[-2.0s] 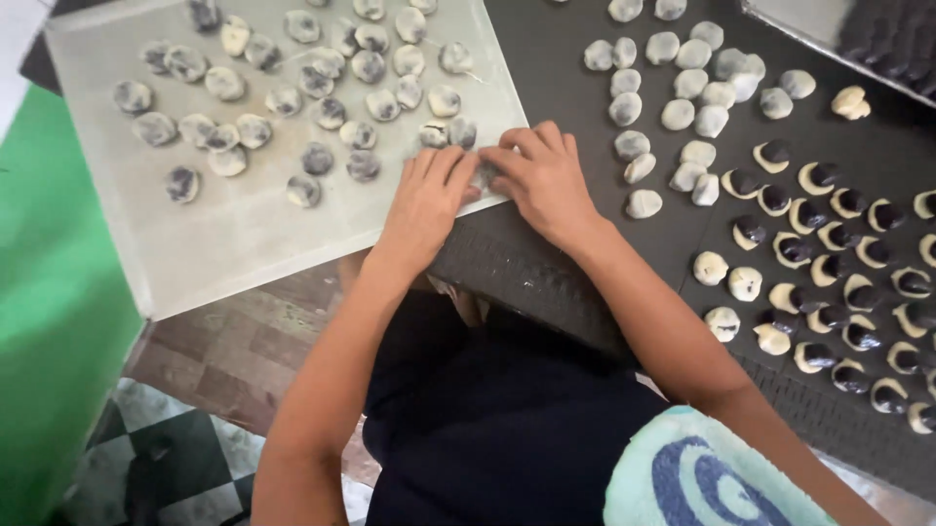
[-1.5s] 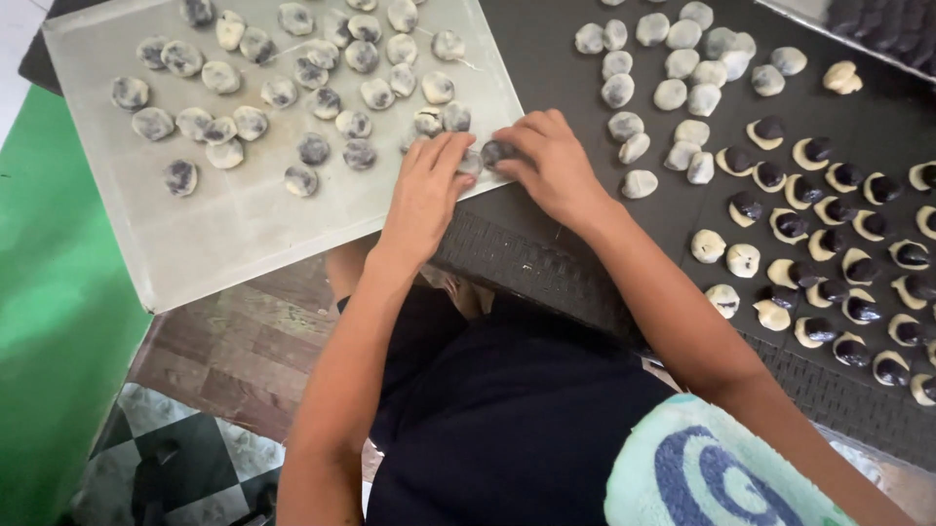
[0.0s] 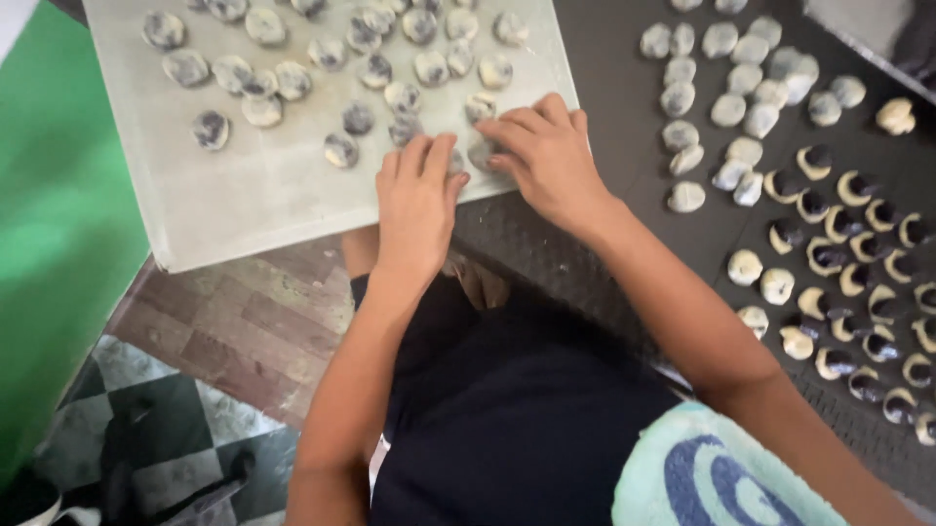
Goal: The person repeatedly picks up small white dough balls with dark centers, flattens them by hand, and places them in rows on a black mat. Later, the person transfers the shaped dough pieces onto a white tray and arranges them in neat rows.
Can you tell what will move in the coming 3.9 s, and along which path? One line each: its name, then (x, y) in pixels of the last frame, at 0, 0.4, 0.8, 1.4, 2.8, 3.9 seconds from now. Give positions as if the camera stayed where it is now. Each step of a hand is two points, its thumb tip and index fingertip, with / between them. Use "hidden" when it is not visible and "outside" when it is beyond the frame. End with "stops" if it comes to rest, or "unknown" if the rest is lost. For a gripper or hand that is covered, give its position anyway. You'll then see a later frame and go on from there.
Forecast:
gray mottled dough ball: (405, 130) (405, 130) (405, 130) (405, 130) (405, 130) (422, 174)
cream and gray dough ball: (341, 150) (341, 150) (341, 150) (341, 150) (344, 153) (392, 177)
left hand: (454, 172)/(452, 140) (461, 184)/(459, 153) (463, 179)/(466, 155) (424, 172)/(422, 137) (358, 190)/(354, 159) (373, 187)/(368, 158)
right hand: (492, 159)/(478, 128) (503, 161)/(503, 127) (484, 167)/(480, 140) (433, 229)/(443, 150) (440, 241)/(469, 145) (407, 180)/(393, 155)

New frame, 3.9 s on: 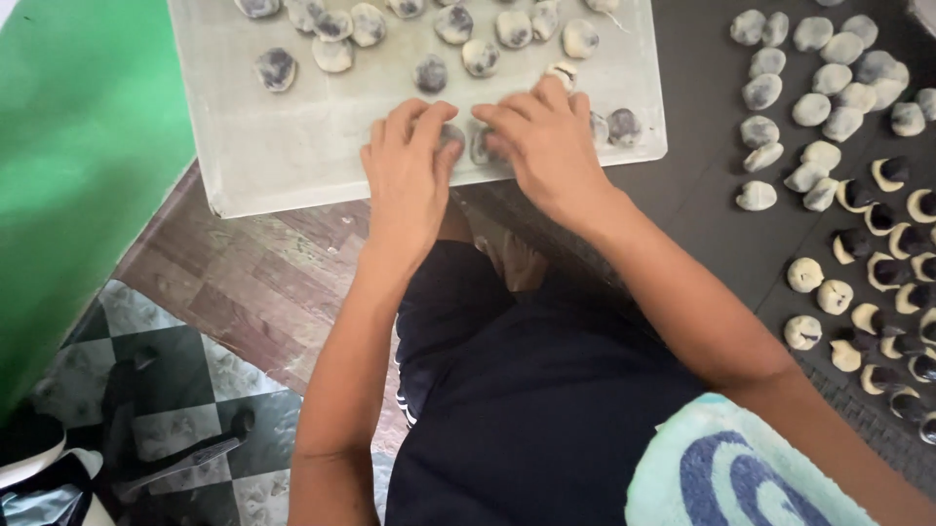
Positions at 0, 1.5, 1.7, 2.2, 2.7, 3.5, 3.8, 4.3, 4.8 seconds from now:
mottled white dough ball: (595, 129) (595, 129) (595, 129) (595, 129) (595, 129) (616, 126) (624, 125) (592, 129) (592, 129)
cream dough ball: (480, 57) (472, 77) (407, 124) (399, 150) (400, 150) (425, 148) stops
dark gray dough ball: (430, 73) (369, 116) (359, 150) (364, 155) (377, 153) (374, 156) (410, 150) (381, 155) (381, 155)
left hand: (454, 146)/(454, 115) (372, 125)/(359, 102) (359, 157)/(351, 140) (365, 163)/(353, 149) (384, 175)/(373, 143) (406, 168)/(386, 128) (445, 171)/(429, 133) (541, 149)/(536, 107) (584, 153)/(585, 118)
right hand: (486, 144)/(476, 115) (469, 79)/(462, 48) (418, 110)/(403, 92) (394, 138)/(401, 136) (395, 183)/(388, 128) (555, 128)/(537, 98) (629, 148)/(636, 103) (616, 142)/(623, 99) (591, 139)/(593, 113)

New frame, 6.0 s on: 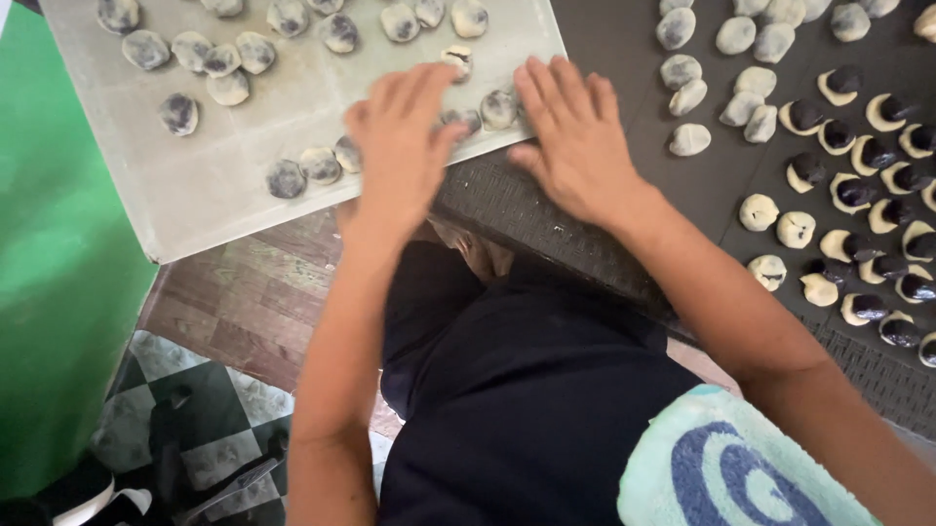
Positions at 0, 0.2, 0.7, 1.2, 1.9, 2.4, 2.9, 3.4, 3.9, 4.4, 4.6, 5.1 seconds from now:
cracked white dough ball: (456, 63) (456, 63) (456, 63) (456, 63) (456, 63) (456, 63) (451, 69) (336, 128) (221, 187) (248, 190) (248, 193) (240, 196)
dark-topped dough ball: (180, 114) (180, 114) (180, 114) (180, 114) (180, 114) (180, 114) (180, 117) (144, 198) (173, 209) (188, 212) (193, 216) (202, 210)
left hand: (463, 126)/(457, 80) (393, 129)/(390, 99) (310, 173)/(307, 148) (278, 201)/(270, 174) (237, 192)/(230, 167) (180, 220)/(184, 192) (145, 123)/(137, 108) (100, 212)/(80, 194) (139, 229)/(130, 217) (162, 229)/(155, 216) (172, 245)/(145, 204) (202, 234)/(176, 205)
right hand: (508, 150)/(522, 72) (470, 181)/(494, 77) (413, 221)/(426, 111) (349, 256)/(348, 141) (325, 223)/(301, 146) (250, 291)/(238, 177) (443, 72)/(408, 39) (339, 139)/(317, 113) (192, 196)/(187, 179) (213, 195)/(227, 193) (232, 218)/(195, 193) (213, 228)/(190, 199)

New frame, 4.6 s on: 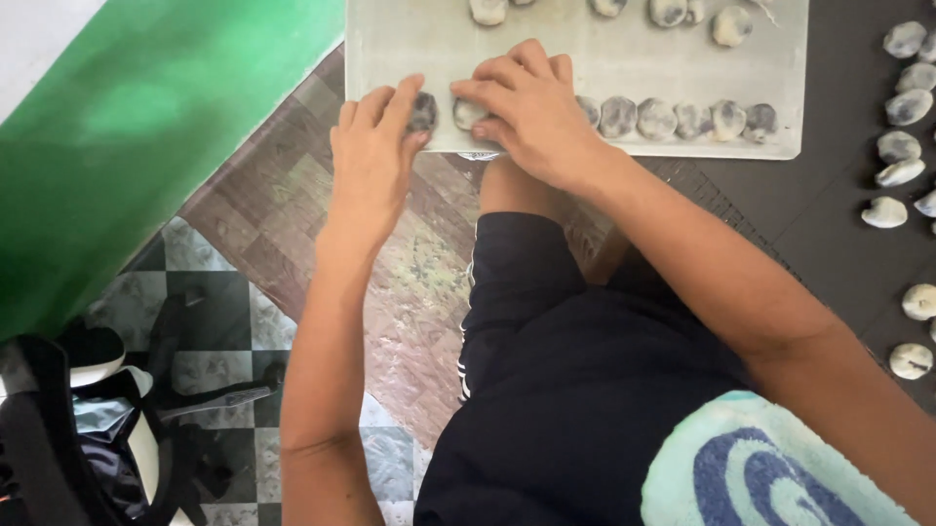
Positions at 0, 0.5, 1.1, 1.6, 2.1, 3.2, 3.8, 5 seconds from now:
dark-topped dough ball: (421, 113) (432, 110) (436, 111) (439, 113) (473, 109) (440, 106) hidden hidden
left hand: (416, 130)/(418, 81) (442, 131)/(440, 94) (391, 89)/(389, 27) (470, 130)/(462, 97) (527, 129)/(521, 87) (447, 262)/(447, 240) (453, 262)/(452, 238) (617, 275)/(624, 250)
right hand: (473, 127)/(457, 89) (456, 129)/(462, 93) (402, 202)/(426, 89) (671, 140)/(707, 66) (737, 176)/(798, 99) (518, 198)/(560, 81) (414, 215)/(448, 92) outside

